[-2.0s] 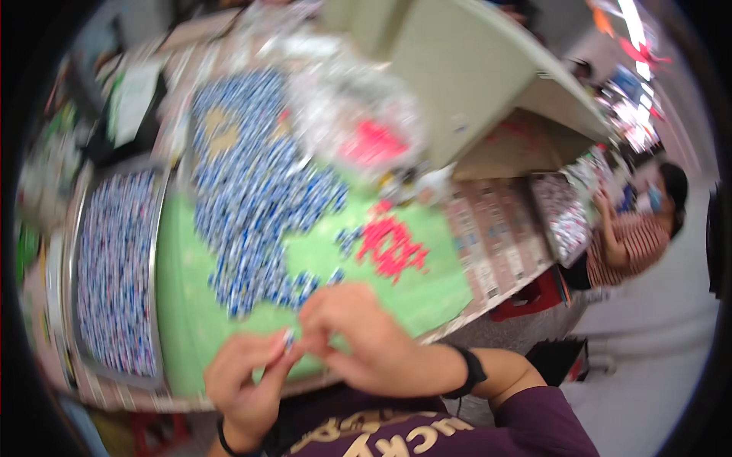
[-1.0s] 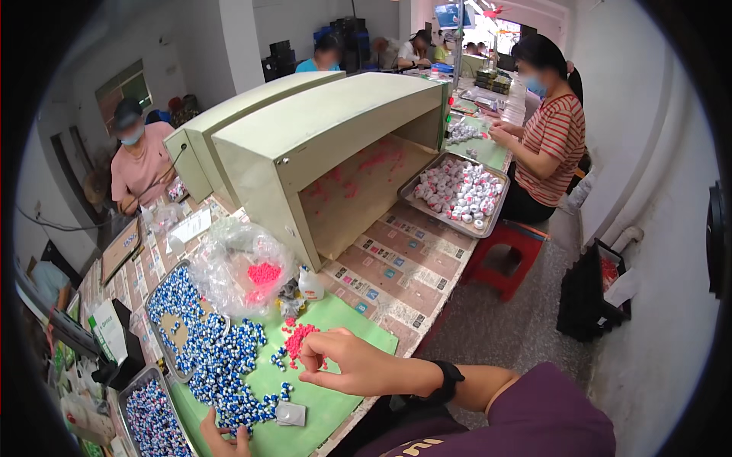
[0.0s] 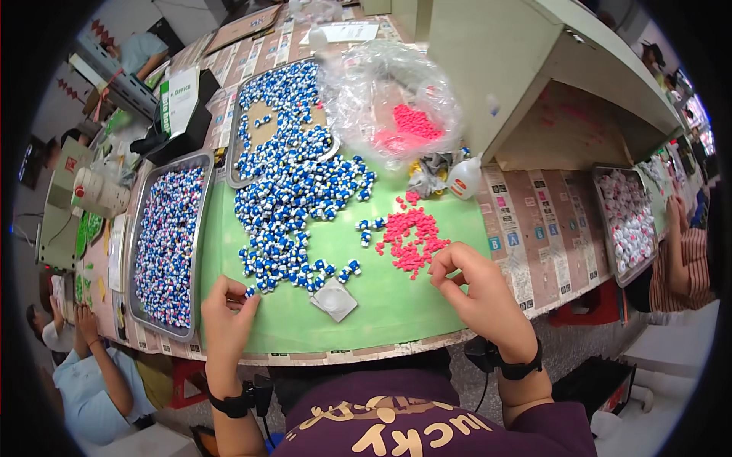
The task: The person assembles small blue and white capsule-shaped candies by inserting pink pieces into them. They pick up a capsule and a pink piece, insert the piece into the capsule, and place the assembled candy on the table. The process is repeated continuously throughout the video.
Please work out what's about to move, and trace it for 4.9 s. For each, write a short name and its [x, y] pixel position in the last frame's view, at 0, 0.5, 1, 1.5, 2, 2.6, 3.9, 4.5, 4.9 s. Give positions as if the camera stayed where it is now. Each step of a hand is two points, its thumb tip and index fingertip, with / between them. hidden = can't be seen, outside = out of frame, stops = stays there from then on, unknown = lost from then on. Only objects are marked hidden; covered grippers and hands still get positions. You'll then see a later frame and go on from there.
blue and white capsule candy: [250, 292] [283, 260] [283, 275] [295, 299] [308, 327] [262, 292] [285, 297] [159, 288] hidden
small pink piece: hidden hidden hidden [308, 314] [318, 333] hidden hidden hidden hidden
left hand: [250, 299]/[240, 293] [288, 278]/[280, 247] [279, 277]/[286, 258] [301, 317]/[313, 308] [315, 337]/[322, 331] [261, 300]/[271, 281] [295, 310]/[278, 291] [164, 292]/[155, 283] [243, 291]/[236, 276]
right hand: [439, 280]/[442, 274] [423, 284]/[418, 279] [428, 275]/[425, 268] [328, 317]/[312, 325] [327, 339]/[332, 343] [360, 292]/[343, 294] [289, 305]/[303, 305] [432, 263]/[439, 261] [432, 275]/[431, 270]

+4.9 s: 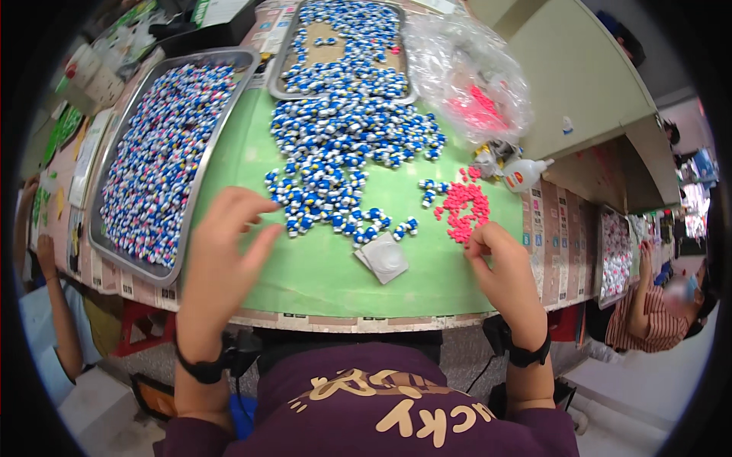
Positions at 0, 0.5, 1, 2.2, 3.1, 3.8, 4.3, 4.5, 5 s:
blue and white capsule candy: hidden [291, 234] [396, 281] [316, 218] [398, 250] hidden hidden hidden hidden
left hand: [265, 225]/[262, 203] [292, 244]/[289, 227] [399, 290]/[410, 280] [311, 237]/[314, 207] [391, 272]/[387, 256] [142, 213]/[132, 197] [306, 242]/[305, 223] [303, 244]/[303, 228] [288, 237]/[289, 227]
right hand: [475, 253]/[480, 248] [478, 247]/[480, 241] [443, 299]/[454, 296] [424, 251]/[411, 250] [400, 258]/[438, 246] [474, 247]/[477, 243] [462, 248]/[466, 244] [462, 248]/[466, 244] [477, 235]/[485, 234]

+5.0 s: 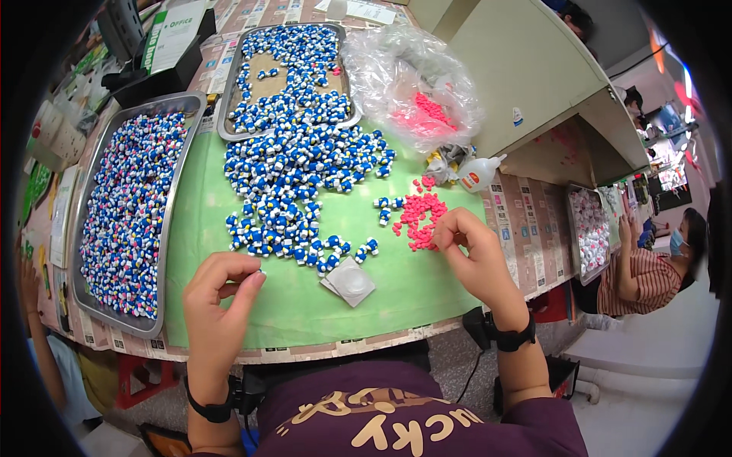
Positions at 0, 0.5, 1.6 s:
small pink piece: hidden [471, 237] [427, 190]
right hand: [441, 243]/[447, 241] [478, 235]/[492, 229] [434, 183]/[438, 177]

